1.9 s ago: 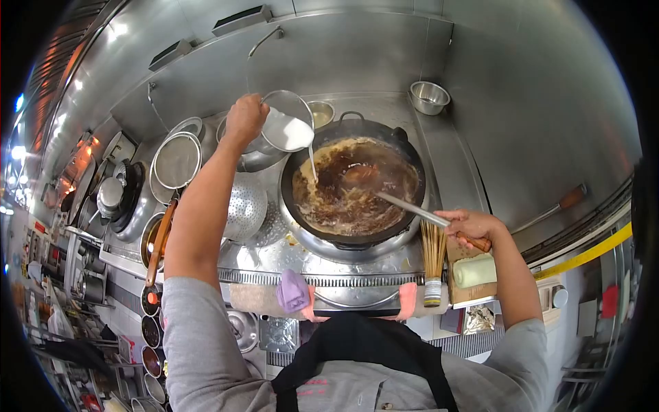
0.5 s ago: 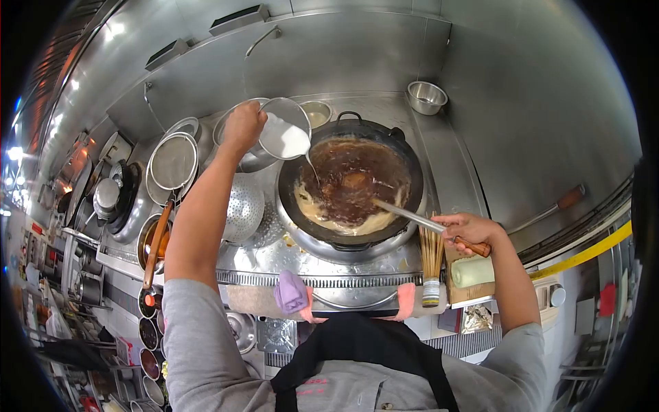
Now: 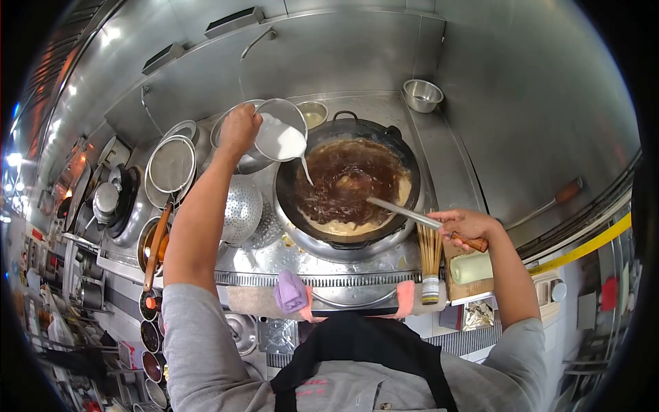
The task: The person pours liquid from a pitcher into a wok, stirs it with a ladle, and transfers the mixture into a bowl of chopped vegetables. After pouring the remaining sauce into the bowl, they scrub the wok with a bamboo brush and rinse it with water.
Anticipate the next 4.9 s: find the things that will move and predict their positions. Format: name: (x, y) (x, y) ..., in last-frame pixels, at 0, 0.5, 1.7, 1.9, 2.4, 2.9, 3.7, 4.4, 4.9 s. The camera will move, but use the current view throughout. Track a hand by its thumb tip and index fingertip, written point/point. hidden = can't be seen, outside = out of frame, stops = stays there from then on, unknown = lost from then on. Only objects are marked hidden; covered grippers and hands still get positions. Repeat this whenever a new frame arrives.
steel pitcher of white slurry: (279, 130) (280, 131) (282, 132) (283, 134) (284, 137) (287, 137) (282, 146) (267, 177) (277, 171)
long steel ladle with wooden handle: (409, 213) (408, 212) (401, 199) (392, 210) (385, 205) (385, 206) (394, 225) (419, 187) (419, 221)
left hand: (256, 114)/(251, 116) (256, 115)/(250, 118) (260, 116)/(254, 119) (260, 117)/(253, 120) (263, 121)/(256, 124) (265, 121)/(259, 123) (255, 137)/(250, 141) (237, 167)/(232, 175) (251, 161)/(246, 165)
right hand: (441, 232)/(428, 217) (441, 232)/(429, 217) (427, 216)/(418, 203) (420, 227)/(410, 213) (411, 222)/(402, 207) (412, 223)/(403, 209) (425, 249)/(413, 230) (461, 243)/(454, 206) (452, 264)/(446, 235)

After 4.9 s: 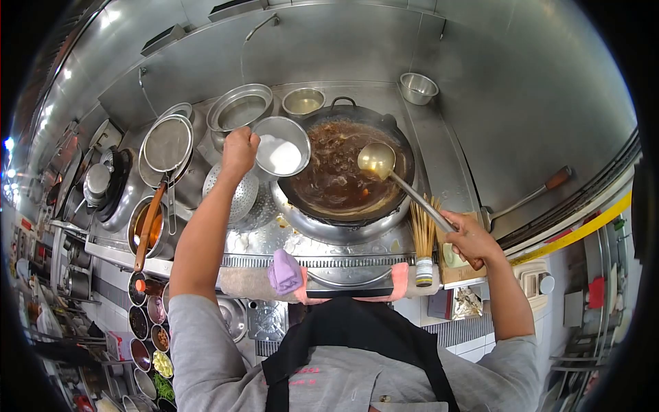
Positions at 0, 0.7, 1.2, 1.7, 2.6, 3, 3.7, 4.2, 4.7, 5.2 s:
steel pitcher of white slurry: (279, 147) (289, 134) (294, 128) (293, 125) (297, 116) (298, 117) (289, 119) stops
long steel ladle with wooden handle: (417, 199) (397, 200) (402, 196) (402, 196) (399, 200) (394, 186) (402, 198) (402, 192) (391, 189) (393, 186)
left hand: (254, 136)/(248, 140) (265, 121)/(259, 124) (270, 115)/(266, 116) (272, 110)/(266, 113) (275, 103)/(270, 102) (274, 103)/(270, 102) (267, 106)/(262, 106) (269, 104)/(264, 104) (273, 103)/(267, 103) (273, 107)/(269, 109)
right hand: (449, 240)/(442, 214) (430, 224)/(419, 208) (432, 220)/(421, 202) (433, 220)/(420, 202) (434, 221)/(419, 205) (418, 206)/(408, 189) (437, 220)/(423, 204) (430, 212)/(418, 195) (415, 205)/(403, 190) (415, 202)/(405, 188)

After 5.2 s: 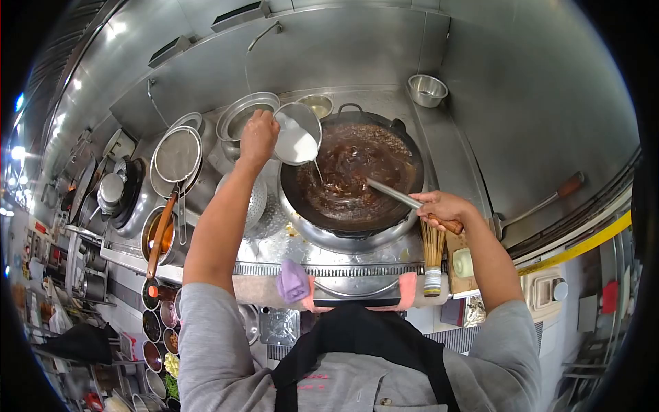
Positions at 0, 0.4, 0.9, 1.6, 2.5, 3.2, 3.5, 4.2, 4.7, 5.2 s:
steel pitcher of white slurry: (295, 134) (278, 154) (242, 194) (223, 225) (224, 203) (236, 143) (240, 124) (254, 107) (264, 101) (265, 101)
long steel ladle with wooden handle: (398, 196) (408, 194) (408, 201) (414, 202) (424, 225) (384, 193) (393, 196) (401, 214) stops
left hand: (274, 121)/(270, 122) (250, 153)/(249, 159) (213, 194)/(213, 204) (196, 229)/(196, 238) (195, 205)/(193, 215) (215, 145)/(216, 149) (220, 126)/(221, 130) (239, 112)/(240, 115) (246, 102)/(249, 106) (247, 102)/(250, 106)
right hand: (420, 213)/(411, 198) (431, 216)/(421, 200) (426, 228)/(419, 211) (447, 250)/(434, 221) (453, 261)/(438, 239) (395, 225)/(393, 201) (397, 229)/(398, 207) (400, 248)/(403, 222) stops

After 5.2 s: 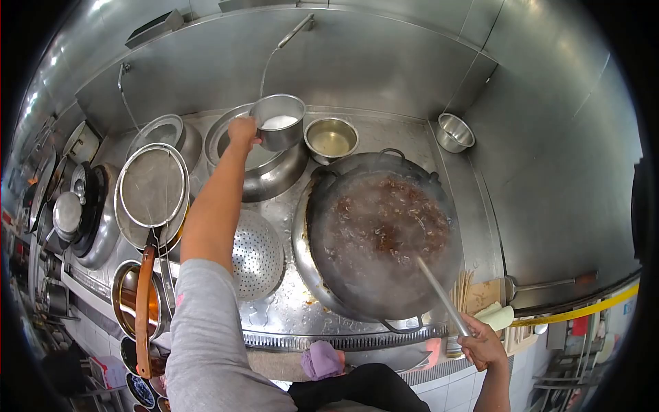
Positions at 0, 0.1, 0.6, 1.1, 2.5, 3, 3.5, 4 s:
steel pitcher of white slurry: (278, 121) (275, 123) (261, 123) (267, 114) (265, 121) (256, 137) (260, 272) (224, 390)
left hand: (253, 118)/(256, 123) (249, 120)/(252, 124) (240, 129)/(240, 131) (245, 117)/(242, 119) (243, 123)/(248, 128) (230, 141)/(235, 145) (220, 285)/(224, 283) (198, 400)/(202, 401)
right hand: (460, 343)/(460, 315) (460, 343)/(459, 316) (458, 345)/(457, 316) (457, 345)/(451, 320) (409, 391)/(412, 382) (411, 372)/(412, 360) (410, 367)/(413, 354) (414, 369)/(417, 352)

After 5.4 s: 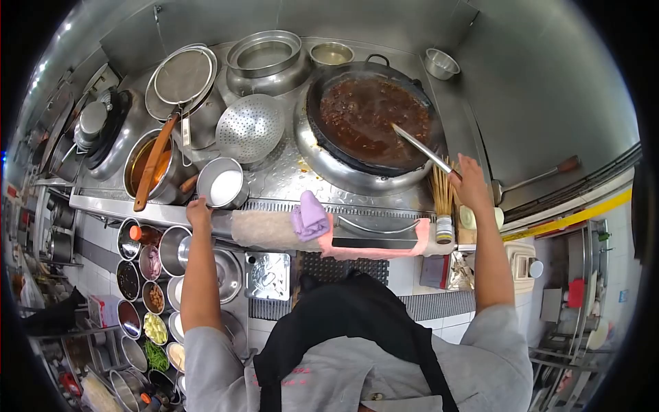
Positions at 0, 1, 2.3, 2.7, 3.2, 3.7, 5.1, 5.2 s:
long steel ladle with wooden handle: (418, 145) (414, 146) (454, 137) (439, 165) (406, 143) (393, 138) (429, 143) (420, 141)
left hand: (203, 194)/(203, 199) (257, 273)/(258, 270) (280, 310)/(279, 313) (271, 283)/(273, 285) (283, 311)/(282, 314) (282, 311)/(282, 314) (287, 308)/(288, 312) (288, 308)/(290, 312)
right hand: (458, 171)/(460, 152) (443, 176)/(435, 159) (483, 187)/(480, 159) (469, 200)/(459, 177) (431, 165)/(424, 149) (424, 159)/(414, 144) (457, 171)/(448, 151) (445, 168)/(439, 148)

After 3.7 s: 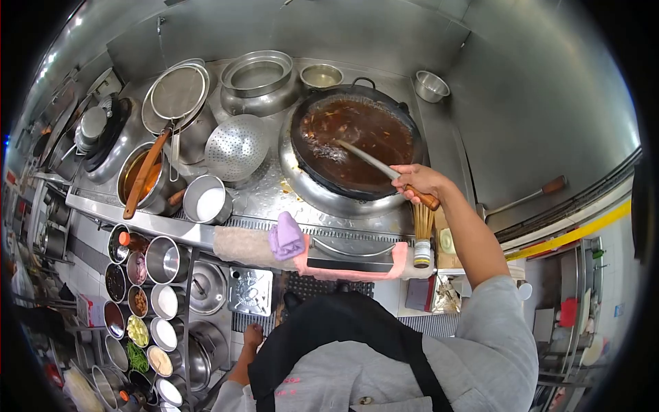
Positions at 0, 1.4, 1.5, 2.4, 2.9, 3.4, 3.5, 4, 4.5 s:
long steel ladle with wooden handle: (373, 162) (412, 166) (403, 165) (439, 164) (430, 186) (389, 153) (384, 151) (385, 178) (428, 193)
left hand: (260, 325)/(260, 328) (265, 323)/(266, 327) (266, 324)/(267, 327) (261, 320)/(262, 321) (267, 314)/(267, 316) (263, 329)/(266, 333) (265, 330)/(267, 335) (269, 324)/(270, 327) (275, 321)/(275, 323)
right hand: (396, 184)/(390, 168) (433, 196)/(426, 175) (421, 192)/(417, 173) (486, 214)/(481, 193) (472, 225)/(464, 203) (417, 188)/(414, 169) (411, 185)/(409, 166) (418, 213)/(413, 191) (467, 231)/(462, 210)

